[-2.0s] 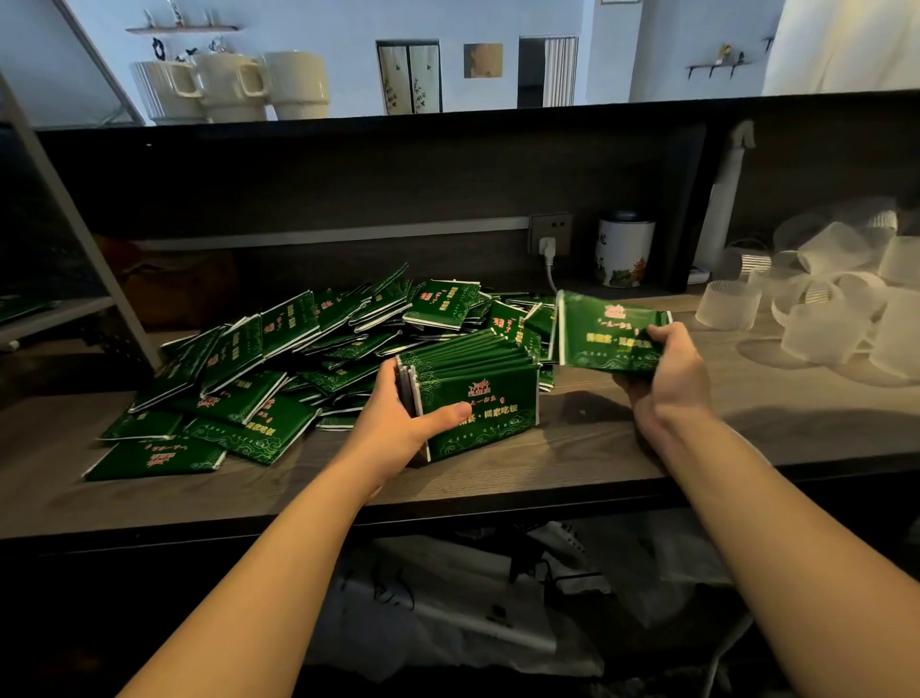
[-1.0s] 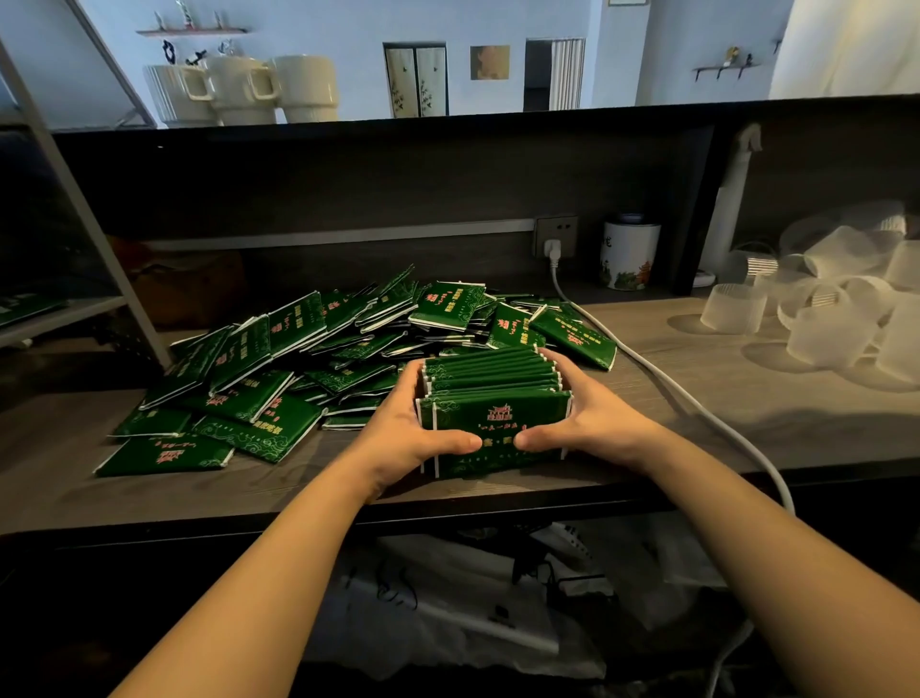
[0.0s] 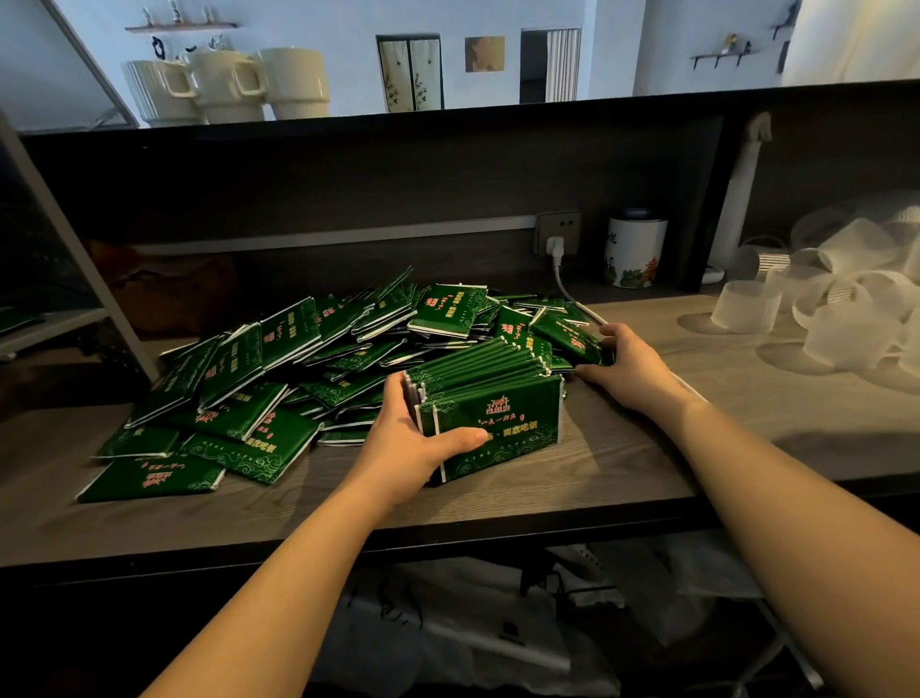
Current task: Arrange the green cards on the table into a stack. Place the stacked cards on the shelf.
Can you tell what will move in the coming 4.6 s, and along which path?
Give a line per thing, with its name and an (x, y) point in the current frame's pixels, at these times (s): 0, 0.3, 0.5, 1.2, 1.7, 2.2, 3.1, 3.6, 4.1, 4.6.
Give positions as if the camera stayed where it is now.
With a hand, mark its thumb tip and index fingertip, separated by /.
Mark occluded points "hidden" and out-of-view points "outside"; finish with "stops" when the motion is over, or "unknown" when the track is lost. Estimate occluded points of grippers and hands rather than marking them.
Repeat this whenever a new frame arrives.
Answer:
thick stack of green cards: (484, 406) (486, 406) (489, 407) (493, 409) (488, 416) (485, 382) (472, 400) (233, 370) outside outside
green card: (569, 337) (579, 327) (602, 326) (521, 434) (498, 439) (486, 385) (470, 404) (216, 368) outside outside
left hand: (484, 427)/(398, 359) (484, 430)/(399, 359) (487, 427)/(398, 360) (510, 446)/(417, 360) (499, 445)/(437, 382) (458, 398)/(440, 374) (447, 358)/(447, 354) (160, 321)/(238, 347) outside outside
right hand: (574, 370)/(601, 332) (598, 343)/(597, 337) (630, 327)/(628, 325) (540, 422)/(552, 396) (492, 422)/(516, 362) (456, 400)/(467, 357) (450, 380)/(460, 357) (186, 340)/(204, 353) outside outside

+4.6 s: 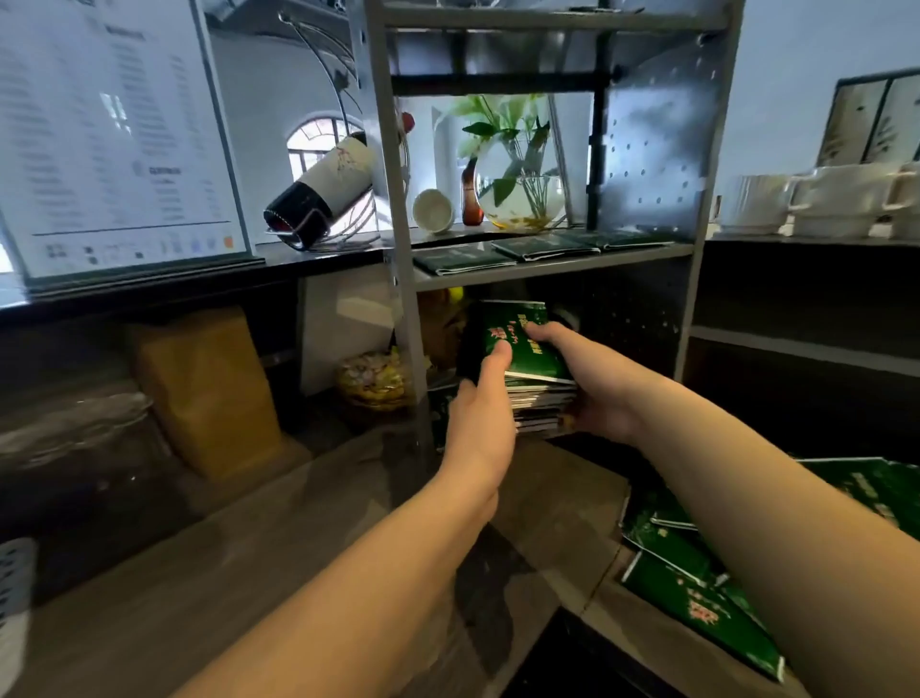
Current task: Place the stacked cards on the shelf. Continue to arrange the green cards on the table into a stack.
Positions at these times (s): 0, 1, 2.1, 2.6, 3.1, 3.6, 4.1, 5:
thick stack of green cards: (520, 364) (471, 369) (463, 389) stops
green card: (520, 343) (463, 342) hidden hidden hidden hidden hidden hidden
left hand: (511, 335)/(517, 361) (468, 390)/(443, 365) (461, 419)/(442, 453) (670, 563)/(643, 490) outside outside outside/(901, 664) outside
right hand: (523, 328)/(505, 365) (467, 325)/(460, 350) (530, 329)/(521, 325) (715, 542)/(718, 489) outside outside outside outside

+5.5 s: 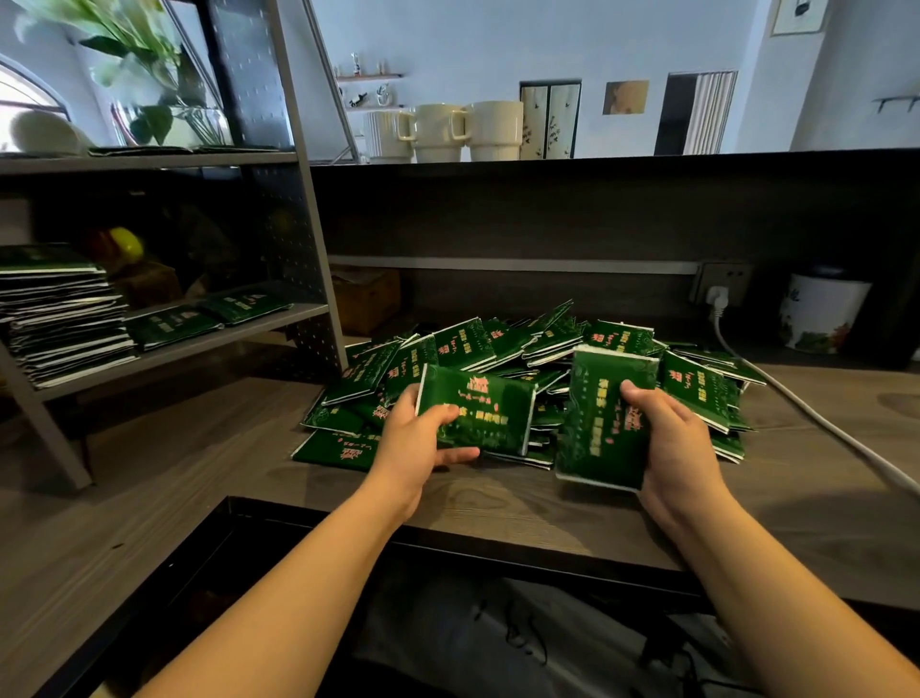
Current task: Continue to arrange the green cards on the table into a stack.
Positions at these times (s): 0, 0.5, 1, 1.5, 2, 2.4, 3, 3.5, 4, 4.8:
small stack of green cards: (476, 410) (497, 473) (483, 441) (507, 441) (453, 412) (456, 417) (463, 423) (479, 423) (501, 430) (516, 435)
green card: (607, 419) (540, 447) (535, 455) (509, 450) (456, 418) (459, 423) (465, 428) (481, 427) (502, 434) hidden
green card: hidden hidden hidden hidden hidden hidden (560, 437) (587, 450) (641, 407) (518, 443)
left hand: (452, 409)/(451, 389) (473, 419)/(487, 411) (471, 418)/(486, 404) (485, 449)/(494, 420) (425, 412)/(426, 419) (429, 414)/(422, 429) (436, 413)/(421, 427) (455, 414)/(456, 409) (476, 417)/(476, 404) (515, 453)/(495, 414)
right hand: (614, 395)/(607, 388) (554, 431)/(552, 412) (553, 434)/(544, 421) (532, 446)/(536, 423) (566, 427)/(570, 407) (572, 430)/(563, 425) (582, 428)/(595, 438) (568, 492)/(569, 447) (670, 405)/(663, 401) (555, 428)/(567, 398)

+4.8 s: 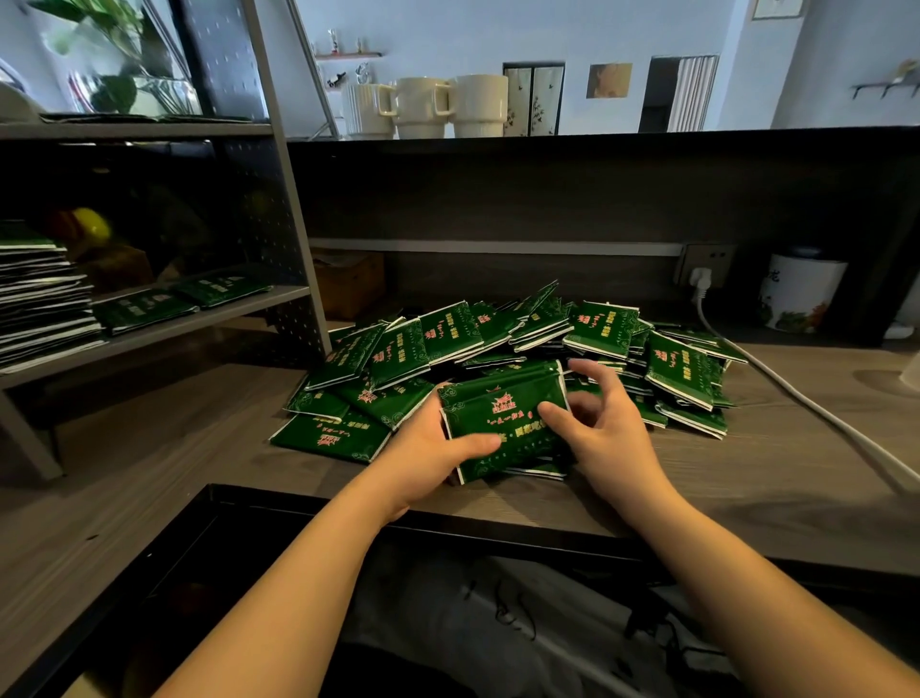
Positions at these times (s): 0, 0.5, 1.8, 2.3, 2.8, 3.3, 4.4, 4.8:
small stack of green cards: (503, 414) (454, 388) (470, 400) (496, 413) (458, 404) (472, 409) (506, 419) (524, 429)
green card: (506, 423) (457, 392) hidden hidden hidden hidden hidden hidden
green card: hidden (521, 434) (530, 402) (497, 422) (459, 410) (474, 416) hidden hidden
green card: hidden hidden (522, 479) (522, 479) (521, 464) (591, 444) (506, 431) (524, 437)
left hand: (503, 432)/(482, 394) (434, 392)/(419, 374) (467, 394)/(445, 372) (490, 414)/(468, 384) (453, 389)/(411, 360) (464, 400)/(405, 367) (492, 451)/(465, 392) (498, 429)/(461, 377)
right hand: (542, 407)/(554, 377) (520, 433)/(528, 403) (577, 401)/(571, 397) (545, 419)/(555, 412) (523, 444)/(551, 407) (621, 407)/(628, 385) (541, 441)/(561, 379) (550, 432)/(565, 386)

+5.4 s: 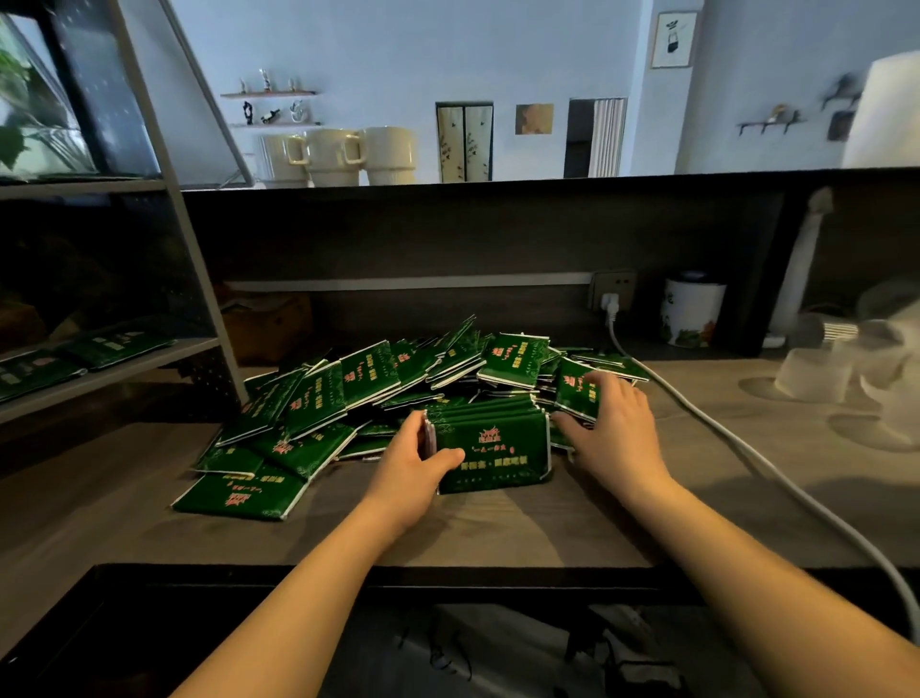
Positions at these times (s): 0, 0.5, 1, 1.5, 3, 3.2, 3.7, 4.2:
small stack of green cards: (487, 445) (474, 442) (471, 440) (468, 437) (483, 443) (479, 442) stops
green card: (582, 389) (579, 394) (605, 387) (506, 450) (487, 454) (485, 451) (483, 452) hidden
green card: hidden hidden hidden hidden (586, 414) (581, 409) (606, 394) (508, 457)
left hand: (463, 444)/(422, 404) (440, 446)/(427, 431) (442, 438)/(422, 406) (437, 440)/(419, 408) (456, 453)/(436, 420) (455, 451)/(420, 411) (459, 440)/(429, 425) (460, 442)/(420, 408)
right hand: (555, 416)/(586, 381) (550, 423)/(583, 392) (627, 390)/(623, 379) (521, 438)/(536, 440) (587, 426)/(588, 408) (602, 409)/(600, 407) (633, 414)/(631, 394) (539, 462)/(549, 452)

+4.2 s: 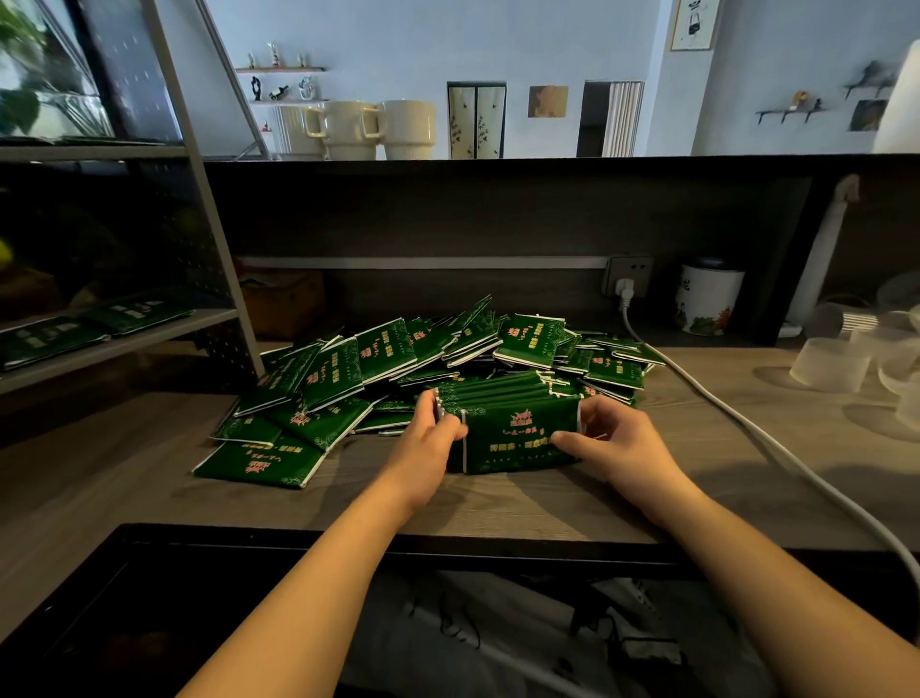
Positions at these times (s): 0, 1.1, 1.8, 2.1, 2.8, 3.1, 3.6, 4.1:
green card: (523, 435) (506, 438) (494, 430) (494, 430) (494, 430) hidden hidden hidden
green card: hidden hidden (598, 405) (598, 408) (632, 379) (542, 433) (505, 434) (502, 445)
left hand: (477, 418)/(436, 384) (479, 430)/(437, 384) (470, 422)/(436, 393) (468, 424)/(430, 386) (473, 427)/(450, 415) (474, 424)/(447, 403) (479, 454)/(461, 405) (475, 449)/(460, 413)
right hand: (554, 440)/(565, 431) (598, 405)/(598, 388) (614, 414)/(612, 417) (584, 426)/(595, 401) (662, 388)/(656, 372) (577, 434)/(563, 414) (526, 441)/(542, 381) (525, 430)/(539, 377)

